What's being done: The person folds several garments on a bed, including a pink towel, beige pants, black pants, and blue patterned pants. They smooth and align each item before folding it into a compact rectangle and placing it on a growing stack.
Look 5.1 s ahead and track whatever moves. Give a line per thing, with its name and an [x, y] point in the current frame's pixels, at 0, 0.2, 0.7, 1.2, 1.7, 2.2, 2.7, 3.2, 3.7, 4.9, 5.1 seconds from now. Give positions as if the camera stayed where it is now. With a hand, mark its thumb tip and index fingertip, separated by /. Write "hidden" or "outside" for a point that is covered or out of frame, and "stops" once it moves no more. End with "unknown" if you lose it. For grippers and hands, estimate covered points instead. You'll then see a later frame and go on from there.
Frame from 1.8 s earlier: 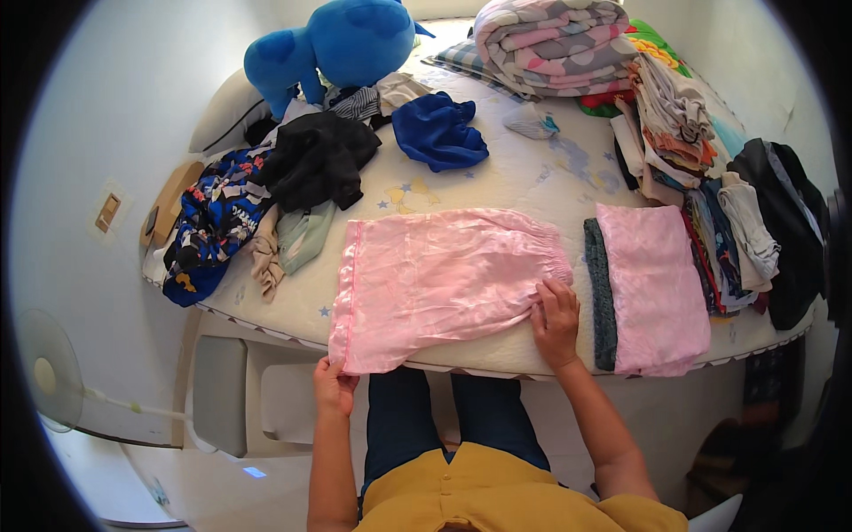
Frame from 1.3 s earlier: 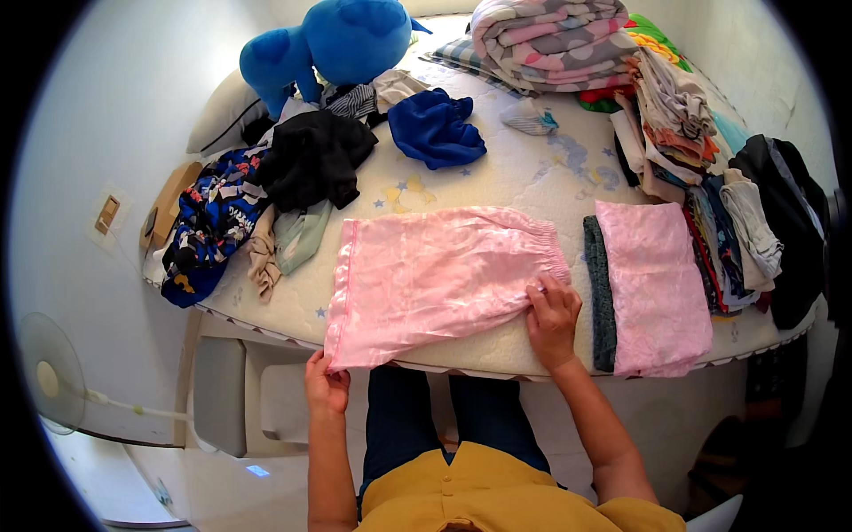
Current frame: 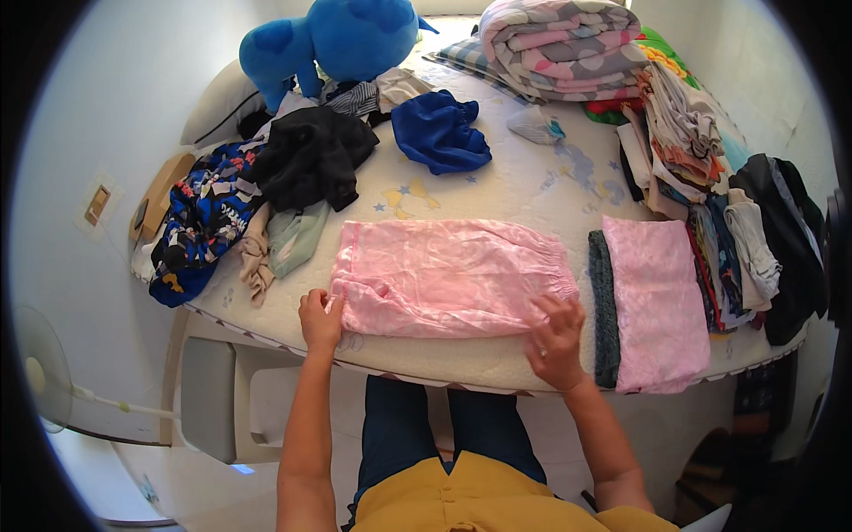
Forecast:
pink satin shorts: [453, 278] [451, 279] [488, 257] [512, 273] [508, 278] [499, 279] [496, 284] [525, 290] [670, 284] [671, 284] [665, 295]
left hand: [337, 300]/[323, 296] [342, 302]/[328, 304] [533, 277]/[534, 268] [479, 315]/[477, 294] [470, 328]/[474, 322] [475, 345]/[474, 335] [445, 328]/[439, 314] [431, 323]/[427, 309] [439, 322]/[438, 312] [336, 398]/[338, 394] [343, 479]/[345, 485]
right hand: [532, 338]/[528, 321] [507, 341]/[504, 325] [513, 342]/[511, 322] [521, 339]/[514, 325] [557, 318]/[567, 301] [525, 293]/[536, 266] [540, 271]/[572, 251] [558, 254]/[571, 215] [709, 281]/[707, 260] [629, 288]/[631, 269] [585, 315]/[585, 292]

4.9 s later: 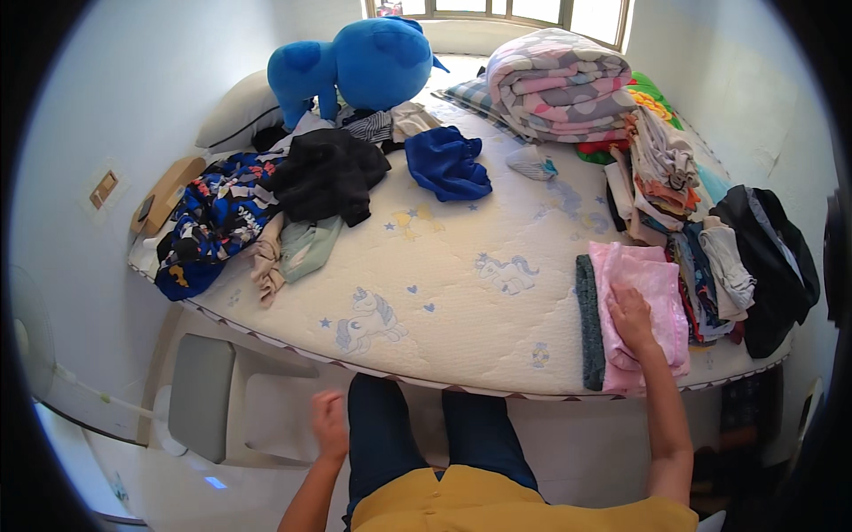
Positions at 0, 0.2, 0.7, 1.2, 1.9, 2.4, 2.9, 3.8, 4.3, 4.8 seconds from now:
beige pants: [268, 261] [268, 261] [268, 261] [268, 261] [268, 261] [268, 261] [268, 261] [295, 266] [408, 398] [472, 429]
light green button shirt: [309, 245] [309, 245] [309, 245] [309, 245] [309, 245] [309, 239] [332, 274] [327, 285] [327, 285] [333, 270]
left hand: [337, 400]/[339, 396] [329, 490]/[331, 497] [369, 442]/[372, 449] [363, 428]/[366, 435] [277, 421]/[283, 423] [329, 263]/[327, 263] [398, 364]/[394, 367] [278, 251]/[282, 249] [444, 392]/[449, 378] [373, 323]/[372, 301]
right hand: [611, 304]/[613, 288] [572, 323]/[572, 301] [522, 371]/[513, 354] [518, 377]/[511, 359] [514, 341]/[513, 332] [514, 343]/[514, 334] [517, 341]/[515, 333] [518, 344]/[516, 337] [458, 388]/[458, 373] [465, 408]/[472, 394]

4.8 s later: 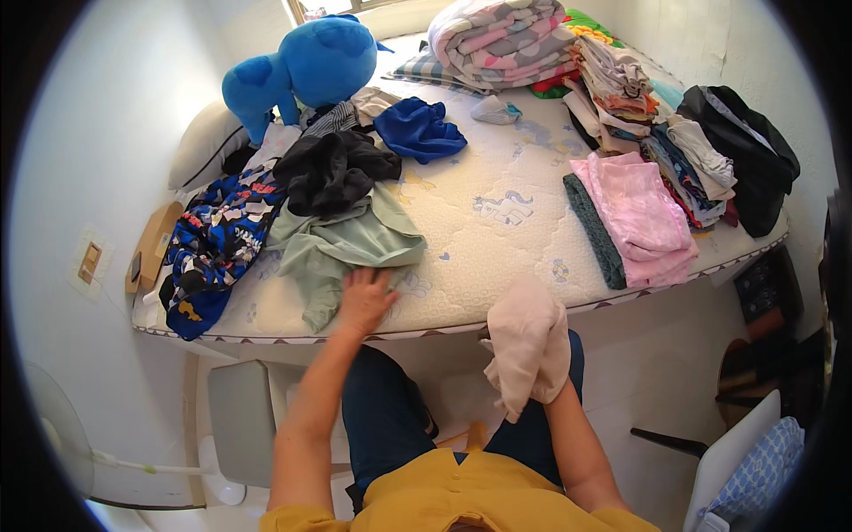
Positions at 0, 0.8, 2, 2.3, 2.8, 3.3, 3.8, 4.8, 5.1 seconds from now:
beige pants: [527, 343] [506, 349] [506, 389] [571, 400] [692, 376] [683, 373] [653, 406] [509, 462] [469, 447]
light green button shirt: [346, 247] [293, 272] stops
left hand: [394, 294]/[387, 273] [483, 386]/[486, 378] [520, 410]/[506, 360] [518, 316]/[535, 302] [625, 226]/[646, 224] [642, 213]/[661, 205] [595, 257]/[603, 250] [549, 431]/[574, 410] [480, 416]/[506, 386]
right hand: [513, 328]/[513, 316] [491, 336]/[496, 331] [535, 402]/[531, 392] [657, 356]/[658, 340] [770, 327]/[763, 315] [803, 301]/[797, 292] [772, 346]/[758, 336] [410, 491]/[402, 494] [442, 481]/[432, 469]

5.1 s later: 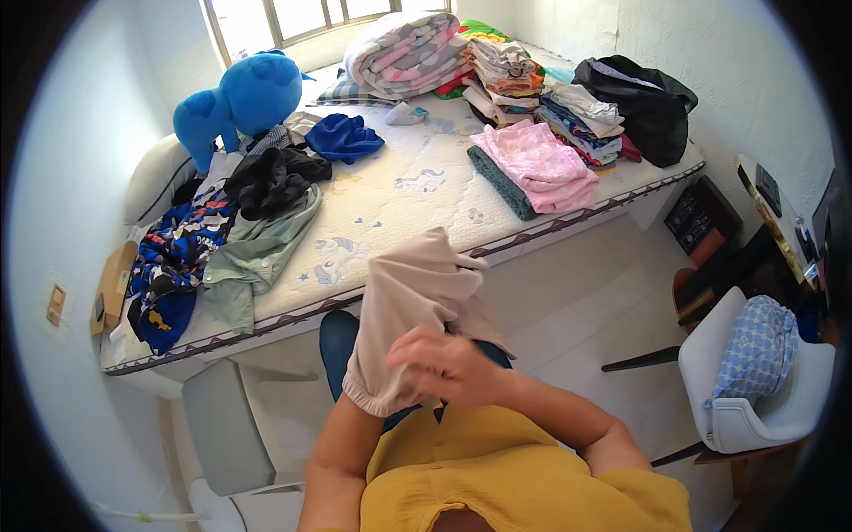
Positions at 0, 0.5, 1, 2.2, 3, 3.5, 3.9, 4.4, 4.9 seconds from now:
beige pants: [419, 303] [413, 342] [444, 317] [454, 72] [412, 76] [445, 91] [441, 17] [377, 242] [383, 256]
left hand: [423, 279]/[438, 256] [445, 330]/[449, 308] [408, 382]/[409, 362] [379, 44]/[374, 38] [351, 20]/[350, 17] [375, 55]/[380, 43] outside [295, 275]/[296, 269] [311, 276]/[305, 265]
right hand: [412, 374]/[399, 358] [457, 312]/[460, 310] [518, 254]/[520, 250] [551, 3]/[535, 5] [532, 46]/[526, 47] [539, 18]/[538, 14] outside [358, 304]/[345, 299] [427, 165]/[431, 164]

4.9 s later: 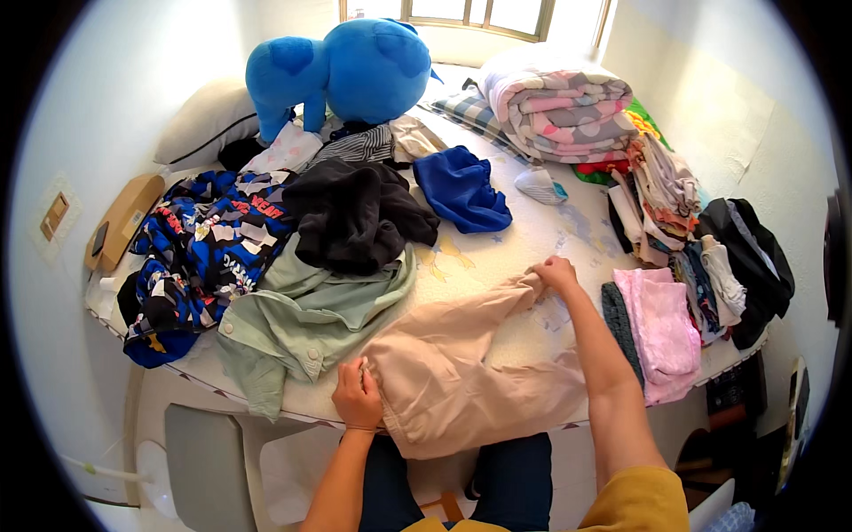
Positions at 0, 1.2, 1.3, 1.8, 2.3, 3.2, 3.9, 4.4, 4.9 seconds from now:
beige pants: [459, 372] [455, 373] [455, 372] [456, 372] [454, 370] [460, 403] [463, 439] outside outside
left hand: [367, 373]/[364, 359] [361, 374]/[358, 363] [360, 374]/[357, 363] [361, 366]/[354, 355] [401, 439]/[384, 432] [399, 484]/[388, 458] [368, 527]/[377, 524] unknown
right hand: [544, 266]/[547, 264] [559, 242]/[558, 240] [547, 250]/[546, 247] [588, 321]/[587, 311] [571, 410]/[570, 404] [529, 423]/[512, 415] [597, 379]/[591, 378] [546, 451]/[543, 427] outside/[457, 527]

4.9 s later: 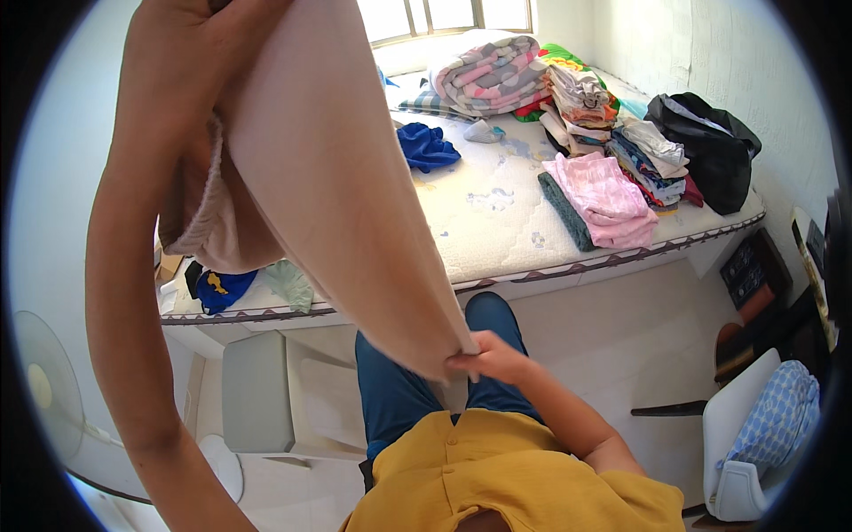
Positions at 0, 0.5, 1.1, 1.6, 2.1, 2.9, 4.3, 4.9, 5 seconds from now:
beige pants: [333, 186] [381, 194] [399, 246] [390, 251] [388, 263] [395, 282] [391, 298] [392, 275] [393, 274]
light green button shirt: [289, 283] [289, 283] [289, 283] [289, 283] [289, 283] [289, 283] [299, 239] [302, 232] [302, 232]
left hand: outside [289, 52]/[294, 67] [344, 249]/[327, 245] [347, 283]/[332, 276] [308, 304]/[303, 299] [320, 277]/[311, 272] [323, 247]/[320, 241] [334, 253]/[332, 249] [335, 252]/[333, 250]
right hand: [452, 365]/[443, 353] [612, 235]/[605, 226] [492, 308]/[485, 305] [433, 340]/[433, 336] [521, 315]/[520, 312] [520, 213]/[527, 213] [532, 232]/[533, 230] [542, 205]/[542, 207] [542, 200]/[542, 202]

